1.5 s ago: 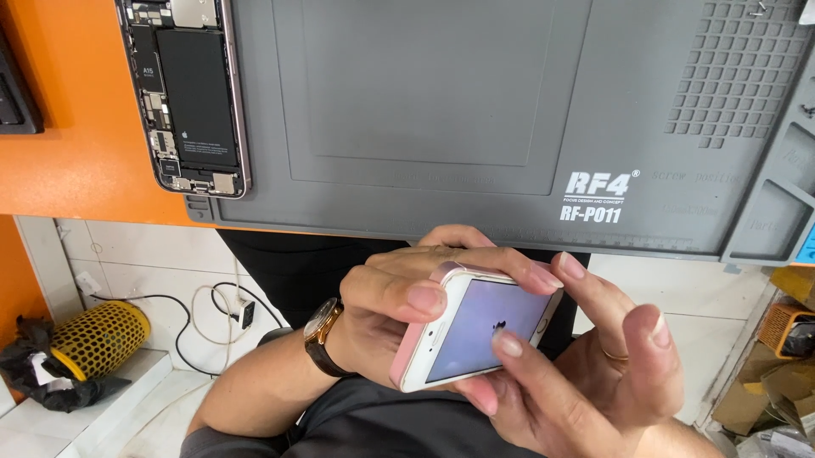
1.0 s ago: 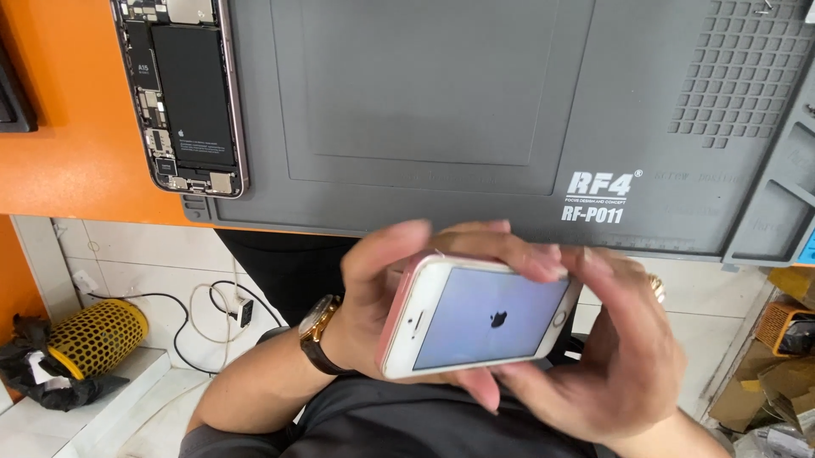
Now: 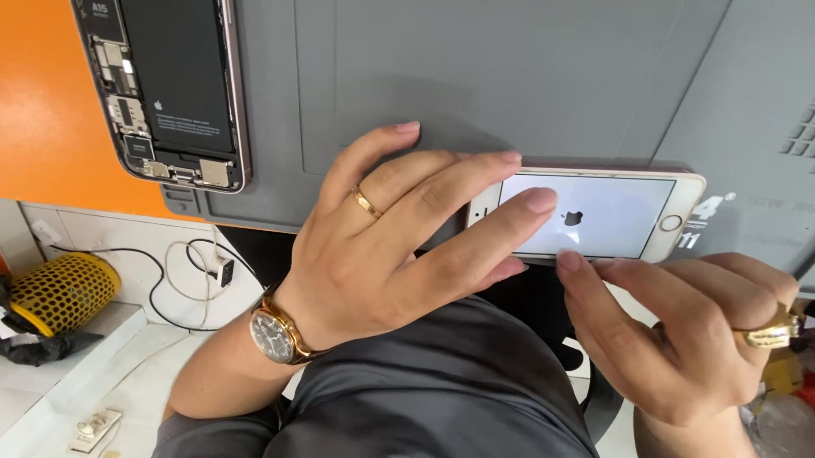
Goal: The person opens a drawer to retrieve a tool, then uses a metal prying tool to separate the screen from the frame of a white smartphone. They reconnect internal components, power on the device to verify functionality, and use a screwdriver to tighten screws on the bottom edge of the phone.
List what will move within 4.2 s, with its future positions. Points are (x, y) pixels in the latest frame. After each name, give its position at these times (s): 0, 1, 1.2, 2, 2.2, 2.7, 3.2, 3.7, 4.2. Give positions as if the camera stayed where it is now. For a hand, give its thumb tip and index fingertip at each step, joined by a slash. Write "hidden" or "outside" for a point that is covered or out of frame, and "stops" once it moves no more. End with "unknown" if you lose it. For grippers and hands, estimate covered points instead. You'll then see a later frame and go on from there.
white and rose-gold iPhone: (579, 216) (571, 217) (572, 215) (576, 223) (585, 222) (583, 220) (591, 221) (599, 220) (599, 220)
left hand: (530, 236)/(534, 205) (517, 252)/(528, 194) (513, 259)/(528, 192) (518, 260)/(529, 195) (522, 235)/(540, 196) (512, 236)/(561, 198) (533, 237)/(567, 215) (508, 281)/(502, 231) (556, 257)/(526, 210)
right hand: (591, 257)/(565, 268) (575, 222)/(554, 226) (578, 217)/(555, 223) (636, 216)/(619, 195) (728, 211)/(744, 178) (706, 199)/(711, 192) (720, 195)/(704, 191) (610, 317)/(594, 305) (543, 251)/(569, 212)

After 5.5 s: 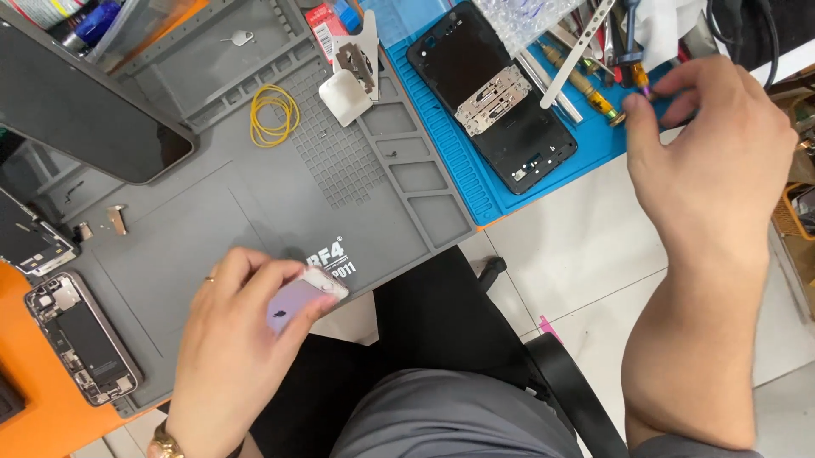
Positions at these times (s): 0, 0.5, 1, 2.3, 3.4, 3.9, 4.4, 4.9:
white and rose-gold iPhone: (295, 303) (230, 337) (263, 338) (249, 343) (261, 348) stops
orange and olive precision screwdriver: hidden hidden hidden (548, 19) (587, 58) (555, 84) (519, 113) (478, 146)
bubble wrap pouch with blue writing: (528, 18) (528, 18) (528, 18) hidden outside outside outside hidden
perforated metal strip: (577, 53) (577, 53) (569, 89) hidden hidden hidden hidden hidden
left hand: (323, 303)/(302, 279) (210, 358)/(186, 346) (245, 380)/(237, 340) (237, 362)/(214, 345) (258, 354)/(225, 348) (276, 362)/(239, 340) (285, 354)/(224, 335) (256, 345)/(232, 331)

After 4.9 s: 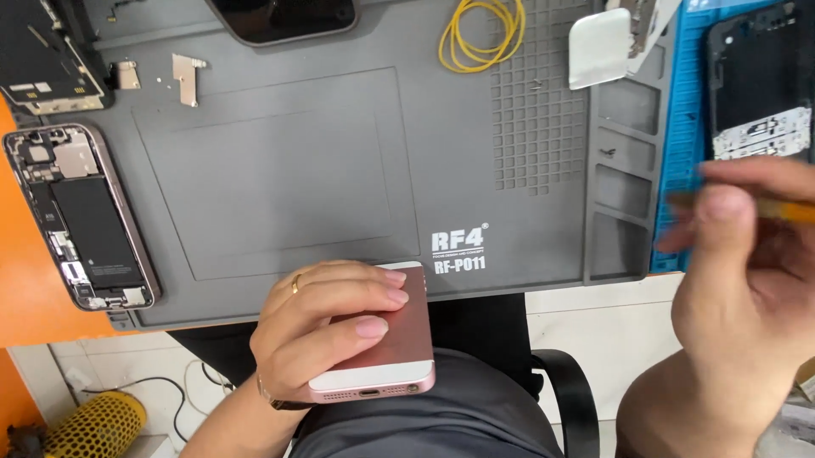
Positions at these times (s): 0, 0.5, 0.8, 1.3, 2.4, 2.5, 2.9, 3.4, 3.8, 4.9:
white and rose-gold iPhone: (382, 336) (381, 328) (324, 276) (339, 231) (314, 239) stops
orange and olive precision screwdriver: (758, 207) (721, 195) (735, 190) (728, 196) (600, 262) (608, 269) (634, 293) (576, 266) (593, 283) (599, 288)
left hand: (393, 348)/(371, 323) (404, 371)/(369, 314) (324, 283)/(318, 223) (358, 224)/(336, 176) (468, 232)/(469, 236) (467, 232)/(465, 241) (473, 265)/(475, 254) (483, 292)/(486, 266) (466, 295)/(485, 277) (479, 342)/(497, 315)
right hand: (715, 185)/(705, 176) (679, 168)/(689, 160) (702, 170)/(703, 163) (678, 170)/(693, 166) (551, 245)/(556, 235) (558, 255)/(565, 238) (602, 289)/(582, 269) (538, 296)/(499, 250) (508, 309)/(494, 271) (518, 314)/(513, 303)

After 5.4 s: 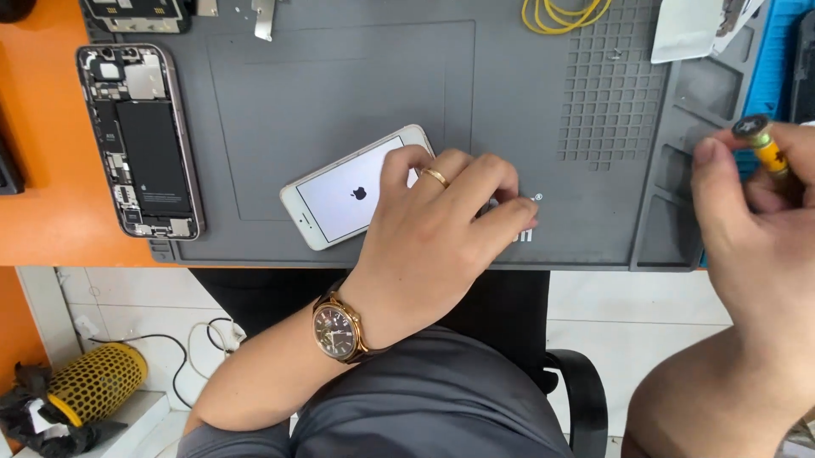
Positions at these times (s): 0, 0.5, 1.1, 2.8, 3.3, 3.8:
orange and olive precision screwdriver: (772, 159) (773, 141) (560, 259) hidden hidden outside
left hand: (506, 195)/(507, 225) (468, 193)/(476, 213) (511, 241)/(506, 207) (510, 255)/(493, 208) (508, 257)/(490, 209) (530, 265)/(509, 205)
right hand: (716, 144)/(722, 147) (734, 139)/(714, 143) (574, 226)/(532, 208) unknown

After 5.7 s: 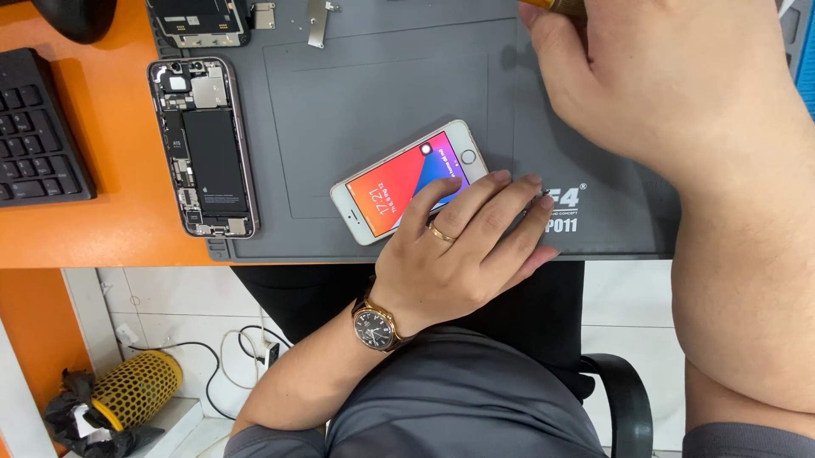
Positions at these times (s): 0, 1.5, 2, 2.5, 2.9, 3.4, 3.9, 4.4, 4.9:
orange and olive precision screwdriver: hidden hidden (745, 267) (687, 244) (698, 235) (699, 228) (680, 243) (706, 237) (688, 242)
left hand: (557, 242)/(541, 204) (548, 221)/(544, 214) (548, 224)/(545, 218) (555, 230)/(549, 214) (545, 214)/(539, 216) (537, 187)/(535, 202) (552, 205)/(544, 210) (527, 195)/(541, 195) (545, 204)/(539, 215)

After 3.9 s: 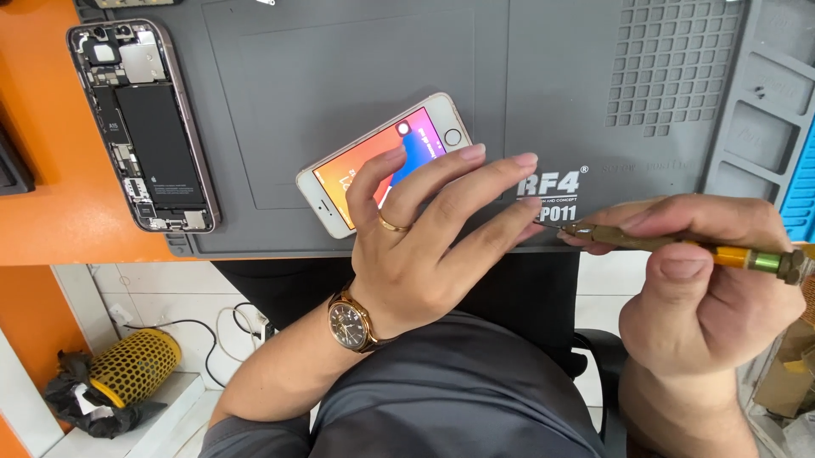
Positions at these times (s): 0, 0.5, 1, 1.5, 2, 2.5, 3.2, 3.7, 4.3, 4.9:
white and rose-gold iPhone: (382, 164) (382, 164) (382, 164) (382, 164) (382, 164) (382, 164) (392, 162) (445, 218) (429, 286) (443, 286)
orange and olive precision screwdriver: (681, 248) (711, 238) (690, 247) (684, 246) (687, 247) (680, 246) (701, 258) outside outside outside
left hand: (538, 203)/(529, 206) (510, 191)/(526, 190) (530, 200)/(524, 210) (526, 195)/(521, 213) (529, 198)/(515, 221) (529, 200)/(517, 220) (433, 189)/(379, 90) (440, 277)/(430, 252) (390, 335)/(409, 322) (405, 323)/(409, 320)
right hand: (682, 243)/(645, 215) (735, 244)/(672, 220) (689, 237)/(649, 214) (682, 237)/(646, 213) (680, 238)/(647, 215) (673, 239)/(640, 215) (705, 261)/(655, 227) outside outside/(520, 388) (443, 446)/(499, 383)

